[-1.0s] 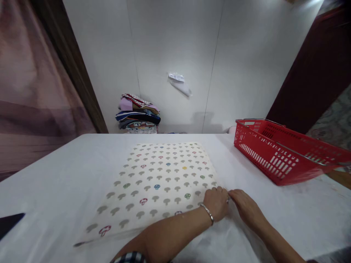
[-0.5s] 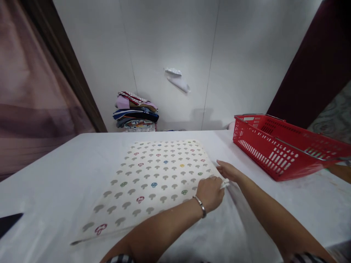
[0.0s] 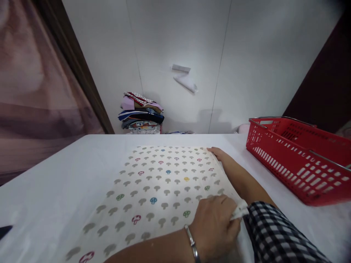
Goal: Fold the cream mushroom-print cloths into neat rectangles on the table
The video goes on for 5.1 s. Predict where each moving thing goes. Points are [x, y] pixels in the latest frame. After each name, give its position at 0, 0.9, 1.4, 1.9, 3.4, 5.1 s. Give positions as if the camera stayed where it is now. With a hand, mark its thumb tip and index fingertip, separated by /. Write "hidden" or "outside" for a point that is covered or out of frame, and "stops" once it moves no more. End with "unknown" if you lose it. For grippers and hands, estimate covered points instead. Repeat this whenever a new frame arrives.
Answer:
cream mushroom-print cloth: [165, 184] [172, 191] [178, 155] [175, 140] [174, 206] [180, 191]
right hand: [206, 149]/[207, 147] [297, 149]/[285, 146] [263, 97]/[259, 95] [262, 139]/[261, 133] unknown

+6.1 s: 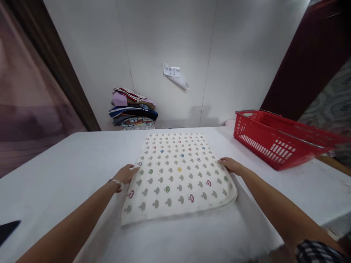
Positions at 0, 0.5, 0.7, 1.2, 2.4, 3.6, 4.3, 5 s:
left hand: [139, 166]/[135, 166] [139, 189]/[136, 179] [191, 190]/[189, 185] [233, 193]/[230, 195] [225, 191]/[229, 182] [235, 193]/[232, 195] [234, 193]/[231, 194] [230, 188]/[230, 193]
right hand: [218, 161]/[219, 161] [230, 179]/[230, 176] [232, 178]/[231, 176] [236, 180]/[234, 176] [237, 186]/[235, 187] [237, 190]/[234, 186] [235, 189]/[234, 183] [235, 190]/[234, 183]

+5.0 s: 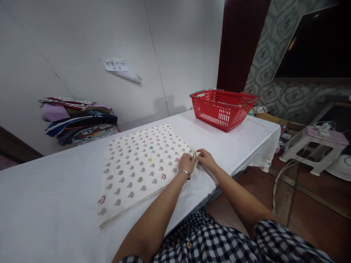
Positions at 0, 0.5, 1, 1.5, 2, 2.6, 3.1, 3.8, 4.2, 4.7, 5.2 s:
left hand: [193, 158]/[194, 161] [195, 160]/[197, 162] [190, 157]/[190, 150] [193, 159]/[196, 158] [197, 166]/[199, 161] [188, 172]/[188, 172] [188, 171]/[187, 172] [189, 173]/[191, 171] [190, 171]/[191, 171] [190, 171]/[190, 172] [186, 168]/[185, 168]
right hand: [198, 158]/[196, 153] [196, 156]/[195, 153] [198, 157]/[196, 152] [198, 156]/[197, 151] [197, 156]/[197, 151] [198, 157]/[197, 152] [199, 157]/[197, 148] [199, 158]/[194, 152] [201, 160]/[194, 155] [198, 164]/[194, 161] [198, 163]/[194, 161]

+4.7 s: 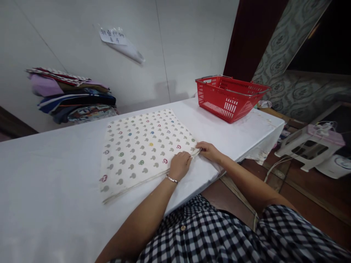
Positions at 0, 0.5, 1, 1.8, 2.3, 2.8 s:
left hand: [191, 158]/[190, 159] [187, 155]/[186, 155] [187, 159]/[187, 157] [192, 152]/[191, 157] [194, 156]/[194, 156] [193, 156]/[195, 153]
right hand: [200, 152]/[195, 149] [199, 151]/[196, 149] [200, 151]/[195, 149] [197, 152]/[199, 154] stops

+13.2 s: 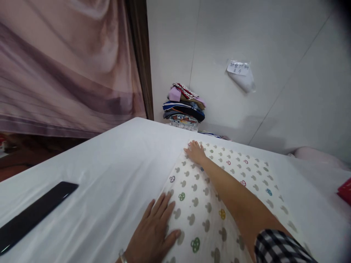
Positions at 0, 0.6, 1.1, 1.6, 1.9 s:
right hand: [186, 149]/[190, 143] [183, 146]/[188, 144] [184, 146]/[189, 142] [174, 155]/[181, 149] [166, 173]/[173, 162]

